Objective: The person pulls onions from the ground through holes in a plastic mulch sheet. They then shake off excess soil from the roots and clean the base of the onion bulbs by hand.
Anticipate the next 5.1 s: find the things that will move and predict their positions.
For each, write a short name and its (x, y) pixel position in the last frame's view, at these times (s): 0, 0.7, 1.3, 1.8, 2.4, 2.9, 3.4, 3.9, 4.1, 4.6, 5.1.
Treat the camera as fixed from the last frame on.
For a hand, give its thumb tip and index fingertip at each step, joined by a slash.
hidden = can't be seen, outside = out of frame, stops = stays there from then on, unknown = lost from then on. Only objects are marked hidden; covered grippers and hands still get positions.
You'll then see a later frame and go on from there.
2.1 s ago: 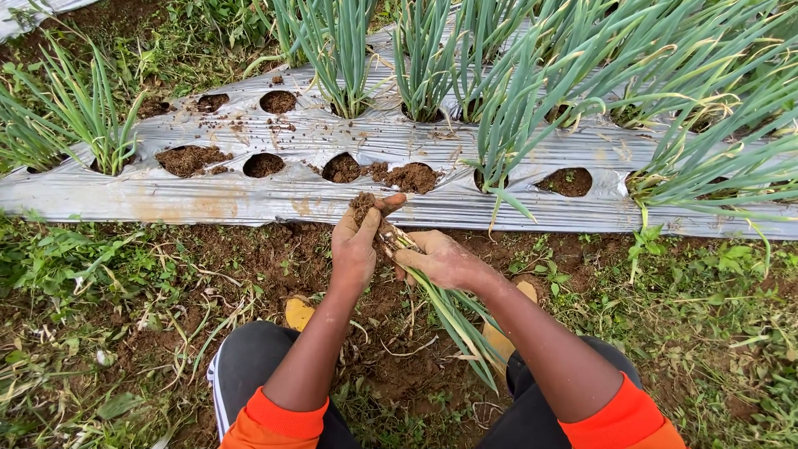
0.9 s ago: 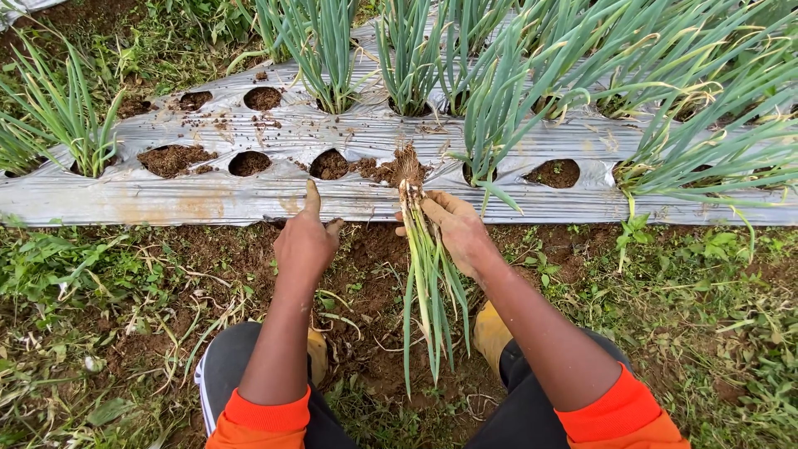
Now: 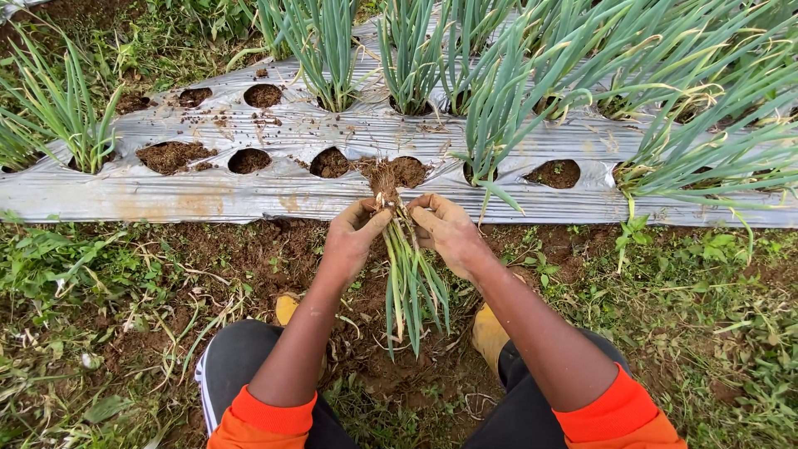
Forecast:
bunch of green onions with roots: (404, 254) (393, 253) (389, 255) (378, 247) (381, 251) (383, 251) (384, 251) (385, 252) stops
left hand: (385, 211)/(382, 202) (380, 208)/(372, 208) (365, 198)/(365, 202) (336, 194)/(341, 198) (341, 196)/(345, 198) (348, 195)/(349, 197) (354, 197)/(352, 197) (355, 196)/(356, 198) (356, 197)/(356, 200) (356, 198)/(356, 201) (360, 195)/(362, 198)
right hand: (416, 212)/(412, 207) (401, 224)/(400, 217) (397, 224)/(390, 207) (426, 212)/(413, 208) (414, 216)/(405, 214) (419, 217)/(402, 201) (396, 229)/(399, 215) (402, 219)/(400, 218) (410, 218)/(403, 217) (395, 241)/(403, 218) (409, 217)/(411, 215)

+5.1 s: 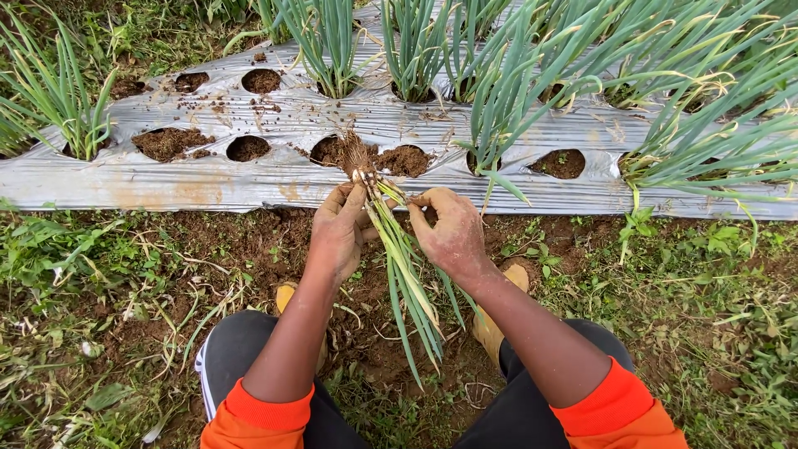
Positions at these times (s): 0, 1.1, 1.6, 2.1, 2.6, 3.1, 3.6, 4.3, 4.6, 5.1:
bunch of green onions with roots: (394, 244) (389, 244) (392, 244) (397, 246) (394, 247) (396, 243) (393, 241) (409, 239) (411, 232) (411, 232)
left hand: (363, 184)/(365, 187) (353, 187)/(358, 186) (371, 211)/(359, 187) (390, 211)/(375, 183) (389, 207)/(377, 183) (380, 202)/(363, 183) (397, 211)/(379, 186) (410, 229)/(407, 205) (398, 234)/(404, 213) (398, 228)/(405, 221)
right hand: (412, 207)/(414, 205) (434, 201)/(424, 198) (408, 214)/(405, 205) (402, 214)/(404, 209) (434, 195)/(427, 187) (420, 206)/(413, 178) (407, 231)/(406, 195) (431, 184)/(424, 173) (439, 179)/(429, 165) (443, 177)/(434, 168)

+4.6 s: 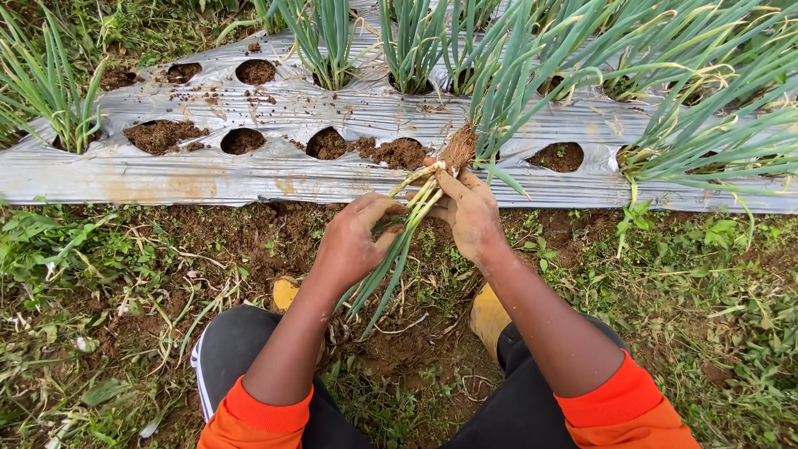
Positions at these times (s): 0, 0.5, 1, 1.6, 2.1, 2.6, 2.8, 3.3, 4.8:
bunch of green onions with roots: (409, 227) (409, 227) (404, 224) (410, 232) (412, 228) (404, 200) (402, 204) (296, 130) (295, 145)
left hand: (396, 229)/(401, 208) (396, 223)/(403, 216) (371, 202)/(369, 190) (399, 220)/(394, 196) (401, 216)/(394, 200) (387, 212)/(387, 200) (395, 193)/(407, 204) (353, 180)/(353, 160) (333, 177)/(347, 166)
right hand: (437, 173)/(428, 158) (442, 171)/(432, 162) (446, 169)/(436, 156) (429, 183)/(434, 160) (414, 194)/(416, 173) (401, 207)/(401, 178) (403, 216)/(382, 196) (419, 201)/(415, 195) (399, 225)/(402, 225)

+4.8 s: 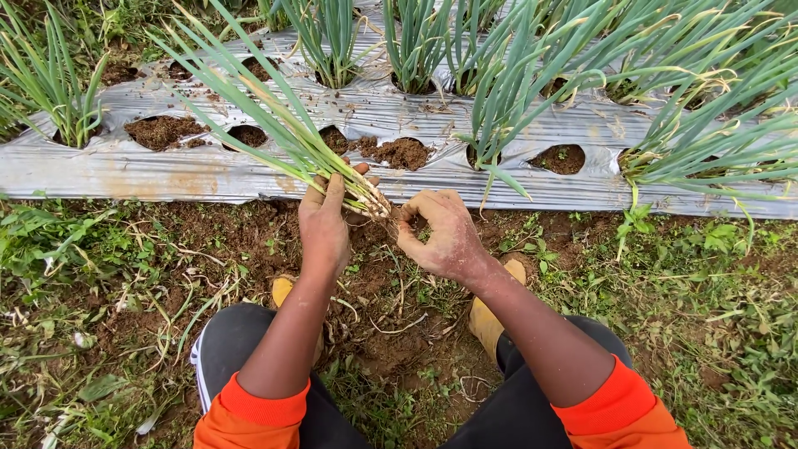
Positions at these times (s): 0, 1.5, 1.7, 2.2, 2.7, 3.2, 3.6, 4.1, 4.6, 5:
bunch of green onions with roots: (299, 143) (359, 148) (353, 148) (355, 146) (392, 142) (395, 143) (406, 143) (419, 152) (418, 156) (392, 165)
left hand: (336, 176)/(350, 165) (391, 205)/(385, 195) (396, 205)/(386, 194) (393, 201)/(383, 194) (388, 211)/(376, 192) (380, 207)/(374, 193) (389, 206)/(373, 191) (387, 221)/(372, 197) (375, 231)/(365, 205) (353, 224)/(341, 208)
right hand: (402, 225)/(405, 225) (408, 210)/(410, 202) (406, 206)/(412, 202) (425, 197)/(416, 191) (466, 177)/(479, 132) (442, 185)/(439, 178) (448, 195)/(450, 192) (449, 194)/(451, 191) (438, 199)/(443, 195) (481, 178)/(480, 177)

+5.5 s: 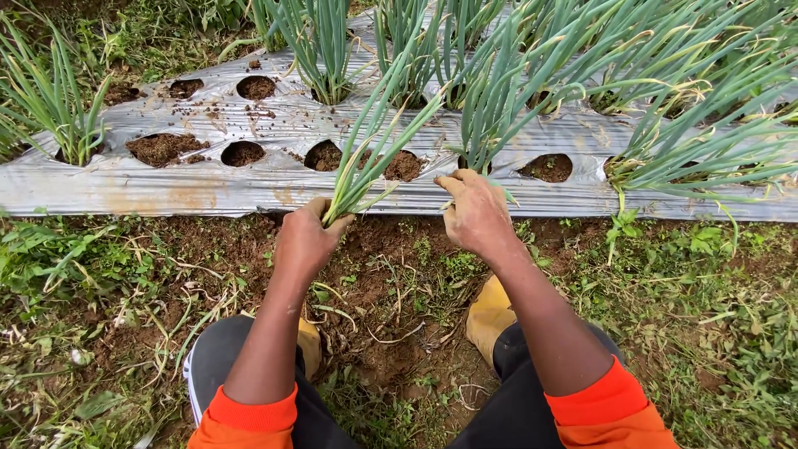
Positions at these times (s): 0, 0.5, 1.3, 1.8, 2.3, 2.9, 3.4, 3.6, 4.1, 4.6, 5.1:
bunch of green onions with roots: (364, 162) (380, 164) (392, 167) (398, 169) (412, 173) (388, 177) (395, 164) (403, 165) (397, 169) (395, 162) (416, 171)
left hand: (346, 225)/(334, 218) (356, 224)/(345, 219) (367, 232)/(354, 220) (374, 238)/(358, 218) (371, 233)/(368, 218) (353, 237)/(352, 226) (367, 223)/(357, 215) (375, 228)/(367, 217) (368, 230)/(361, 208) (356, 227)/(350, 202) (359, 230)/(359, 209)
right hand: (450, 209)/(437, 184) (434, 211)/(430, 205) (410, 210)/(406, 197) (402, 209)/(397, 206) (406, 211)/(401, 208) (484, 160)/(480, 161) (420, 202)/(419, 188) (403, 211)/(404, 201) (399, 225)/(399, 224) (414, 216)/(411, 214) (457, 169)/(456, 155)

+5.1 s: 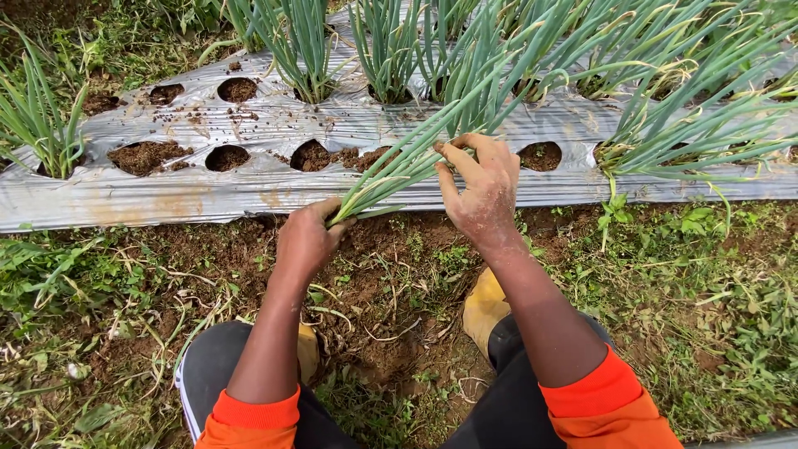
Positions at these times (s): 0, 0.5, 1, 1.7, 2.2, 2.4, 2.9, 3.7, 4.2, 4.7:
bunch of green onions with roots: (399, 168) (396, 172) (401, 172) (407, 172) (367, 169) (366, 164) (378, 173) (386, 180) (391, 179) (392, 182)
left hand: (344, 231)/(343, 210) (341, 231)/(343, 214) (342, 232)/(347, 214) (351, 229)/(359, 219) (315, 235)/(318, 222) (313, 231)/(316, 221) (319, 234)/(318, 222) (324, 235)/(326, 221) (325, 234)/(327, 222) (334, 238)/(336, 228)
right hand: (439, 165)/(437, 151) (431, 178)/(429, 171) (427, 173)/(427, 168) (443, 165)/(450, 158) (522, 132)/(526, 131) (488, 155)/(485, 146) (463, 162)/(467, 126) (480, 151)/(476, 148) (503, 157)/(498, 132) (504, 149)/(500, 143)

